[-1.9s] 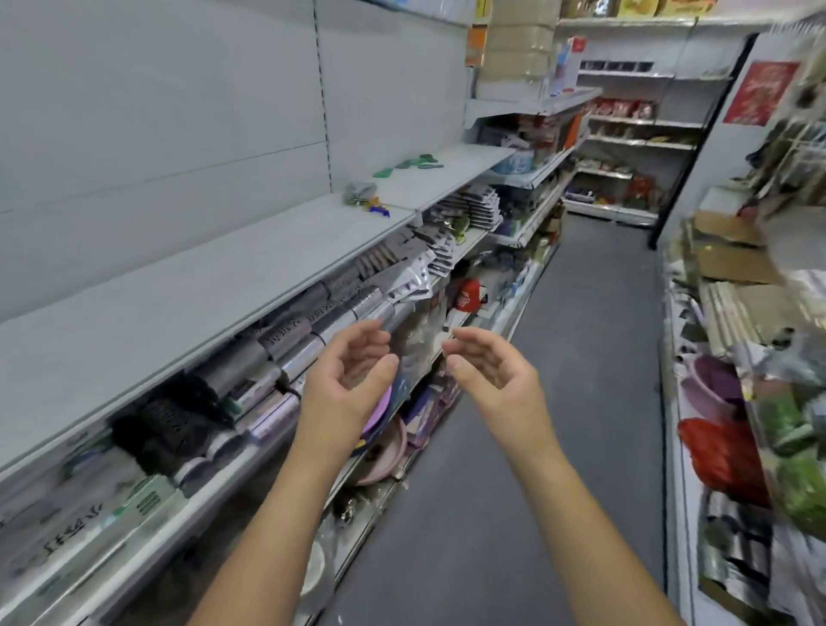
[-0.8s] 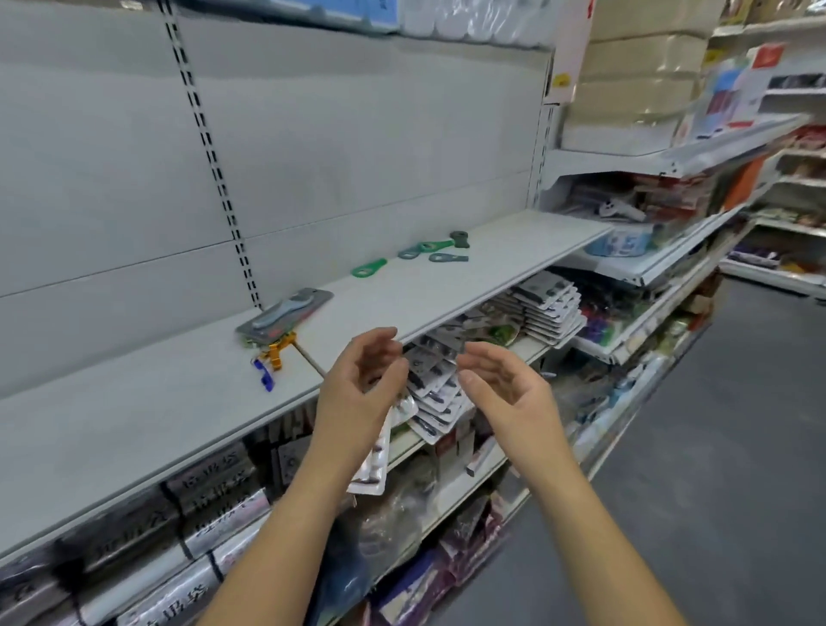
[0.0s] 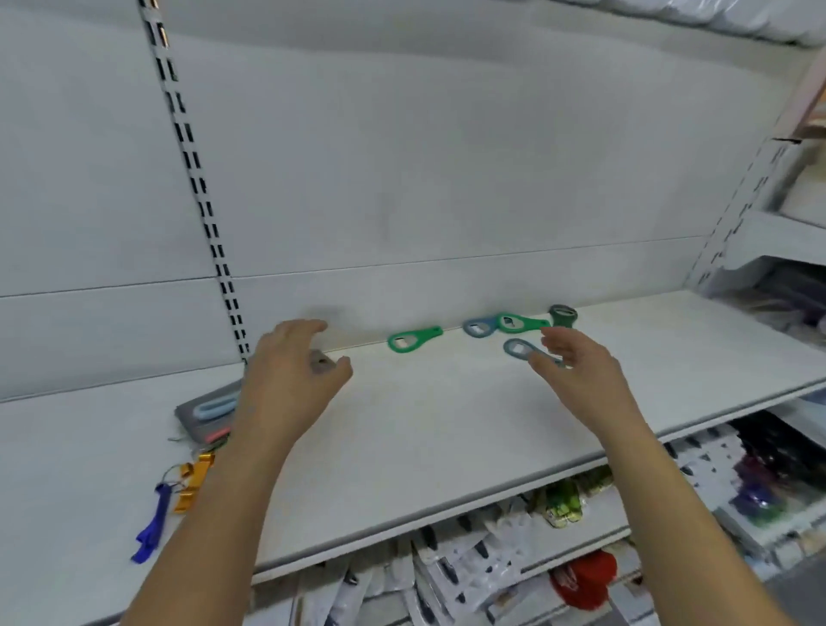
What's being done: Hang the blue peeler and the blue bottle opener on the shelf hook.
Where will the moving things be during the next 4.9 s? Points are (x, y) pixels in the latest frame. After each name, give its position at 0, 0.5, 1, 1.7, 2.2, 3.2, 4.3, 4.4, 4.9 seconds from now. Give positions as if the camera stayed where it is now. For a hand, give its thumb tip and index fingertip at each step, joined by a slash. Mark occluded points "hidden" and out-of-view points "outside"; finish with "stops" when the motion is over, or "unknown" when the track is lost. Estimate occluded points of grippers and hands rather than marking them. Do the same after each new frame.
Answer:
light blue peeler on grey card: (232, 401) (286, 389) (279, 357) outside hidden hidden hidden hidden hidden
blue bottle opener with yellow sticker: (525, 351) (528, 352) (480, 324) outside hidden hidden hidden hidden hidden
left hand: (351, 358)/(326, 323) (309, 420)/(259, 384) (289, 353)/(247, 327) outside unknown
right hand: (530, 354)/(539, 333) (548, 361)/(547, 363) (497, 347)/(490, 337) outside unknown

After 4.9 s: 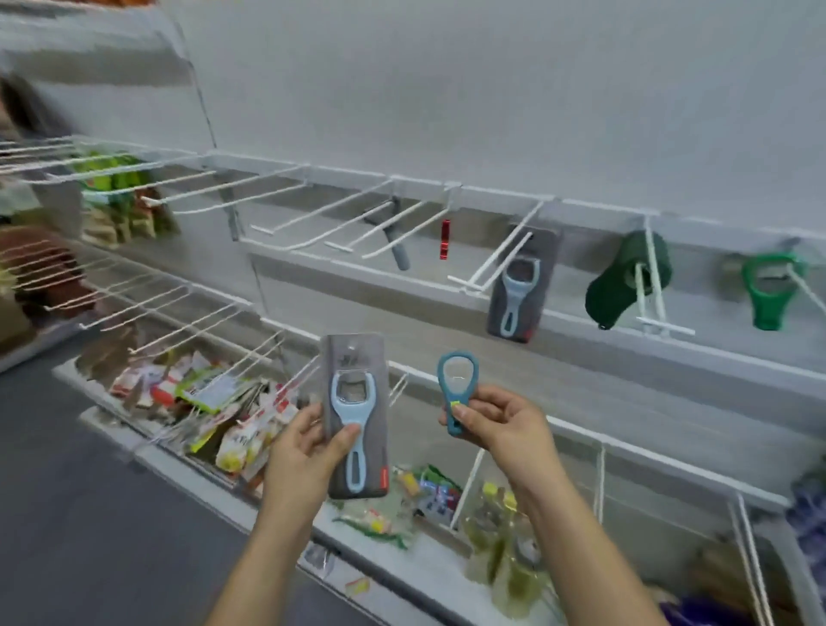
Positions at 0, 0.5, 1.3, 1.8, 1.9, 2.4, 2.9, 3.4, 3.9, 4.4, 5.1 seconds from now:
light blue peeler on grey card: (355, 416) (417, 425) (458, 400) (464, 402) (463, 395) (483, 335) (511, 297) (516, 291) (524, 288) stops
blue bottle opener with yellow sticker: (457, 390) (571, 438) (689, 454) (745, 493) (732, 494) (717, 451) (759, 440) (782, 437) outside outside (769, 300)
left hand: (355, 429)/(341, 404) (416, 443)/(410, 410) (452, 412)/(446, 373) (457, 409)/(445, 364) (457, 398)/(444, 353) (477, 344)/(446, 300) (507, 305)/(482, 288) (505, 301)/(485, 290) (546, 417)/(555, 408) (551, 426)/(564, 421) (512, 414)/(528, 407)
right hand: (456, 413)/(458, 394) (558, 467)/(567, 442) (690, 501)/(689, 464) (761, 552)/(755, 505) (748, 547)/(744, 508) (716, 489)/(718, 452) (747, 464)/(757, 441) (782, 467)/(786, 438) outside outside (773, 324)/(778, 324)

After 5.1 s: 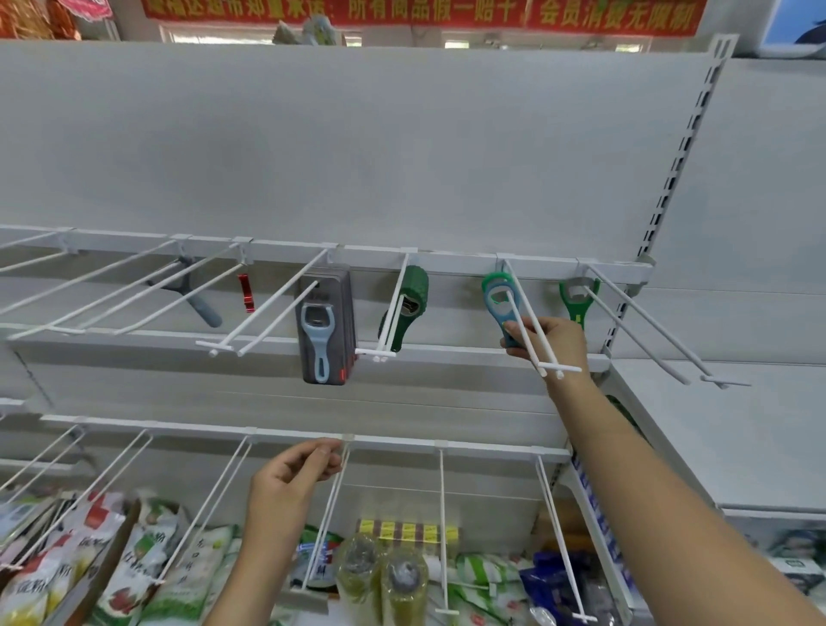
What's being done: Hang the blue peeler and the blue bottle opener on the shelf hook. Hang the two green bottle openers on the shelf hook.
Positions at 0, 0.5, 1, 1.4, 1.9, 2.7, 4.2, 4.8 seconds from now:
left hand: (323, 452)/(336, 442) (314, 439)/(328, 432) (459, 468)/(463, 440) outside outside outside outside outside
right hand: (505, 326)/(503, 326) (504, 318)/(508, 330) (572, 480)/(576, 450) outside unknown

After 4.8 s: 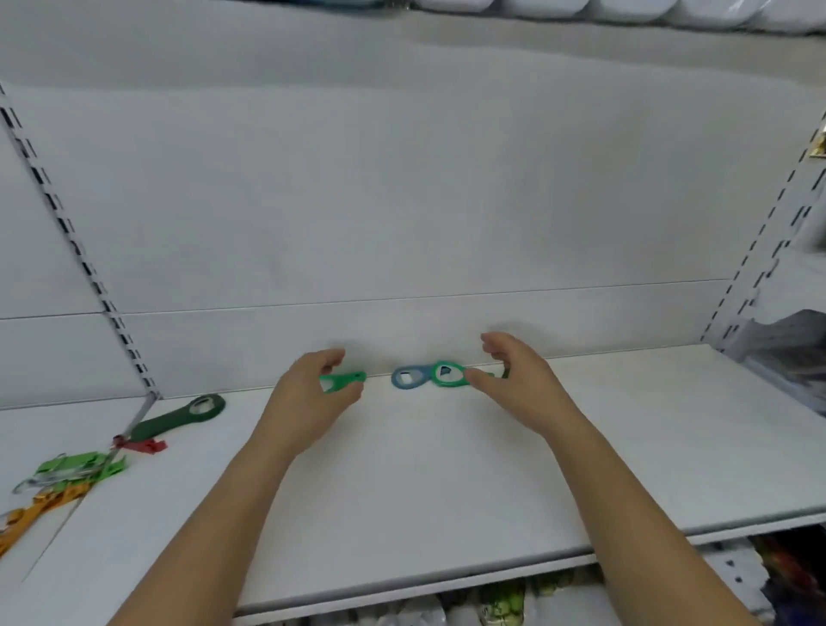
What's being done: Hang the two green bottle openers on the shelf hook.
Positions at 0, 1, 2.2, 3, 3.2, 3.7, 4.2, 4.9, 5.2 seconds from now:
bright green bottle opener: (341, 381) (313, 416) hidden hidden hidden hidden hidden outside outside
bright green bottle opener: (458, 374) (428, 368) hidden hidden hidden hidden hidden outside outside
left hand: (359, 383)/(342, 352) (328, 405)/(325, 396) unknown
right hand: (467, 374)/(478, 339) (450, 383)/(443, 385) unknown

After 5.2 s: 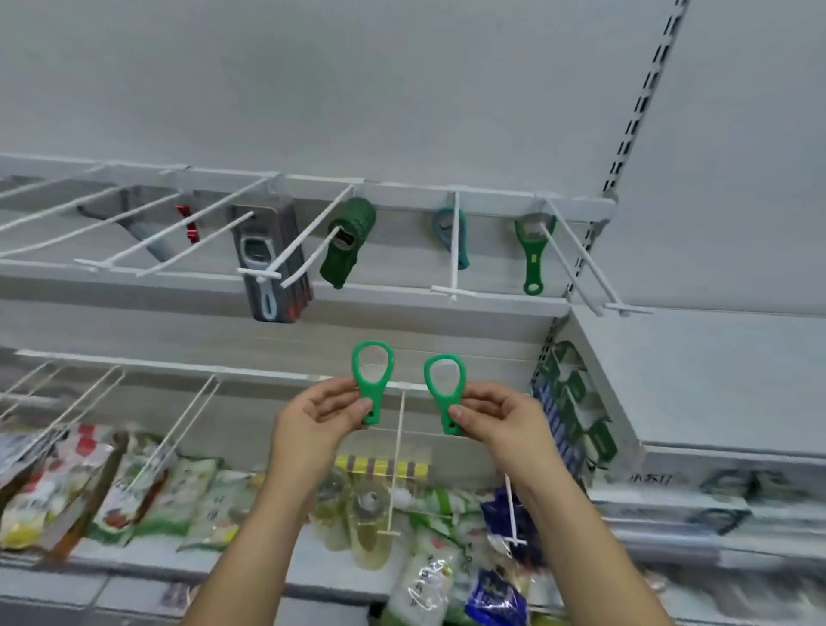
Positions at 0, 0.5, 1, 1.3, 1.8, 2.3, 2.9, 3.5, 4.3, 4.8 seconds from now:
bright green bottle opener: (373, 379) (372, 371) (365, 369) (360, 375) (341, 377) (350, 379) (426, 387) (425, 335) (447, 300) (450, 245)
bright green bottle opener: (447, 390) (455, 357) (445, 319) (444, 294) (449, 242) (450, 234) (450, 234) (450, 234) (450, 234) hidden
left hand: (366, 409)/(356, 383) (366, 403)/(356, 376) (359, 401)/(349, 374) (352, 408)/(343, 381) (330, 409)/(324, 383) (341, 411)/(335, 388) (417, 426)/(409, 400) (420, 375)/(415, 351) (449, 330)/(441, 318) (457, 275)/(450, 271)
right hand: (450, 416)/(452, 394) (456, 383)/(463, 359) (453, 349)/(457, 326) (455, 316)/(455, 310) (461, 259)/(462, 254) (471, 266)/(471, 273) (492, 412)/(490, 394) (501, 417)/(499, 397) (525, 414)/(523, 397) (569, 395)/(569, 372)

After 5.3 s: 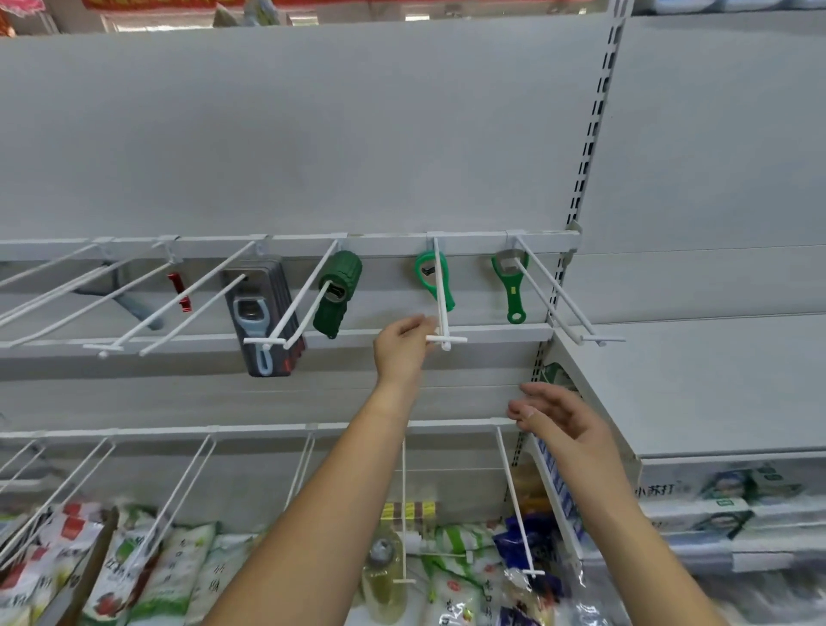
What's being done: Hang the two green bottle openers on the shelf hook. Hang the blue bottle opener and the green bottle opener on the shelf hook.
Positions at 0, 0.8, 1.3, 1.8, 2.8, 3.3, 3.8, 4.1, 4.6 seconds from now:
left hand: (428, 328)/(427, 327) (679, 544)/(676, 500) outside outside outside outside outside outside outside
right hand: (525, 412)/(521, 387) (775, 556)/(771, 522) outside outside outside outside outside outside outside

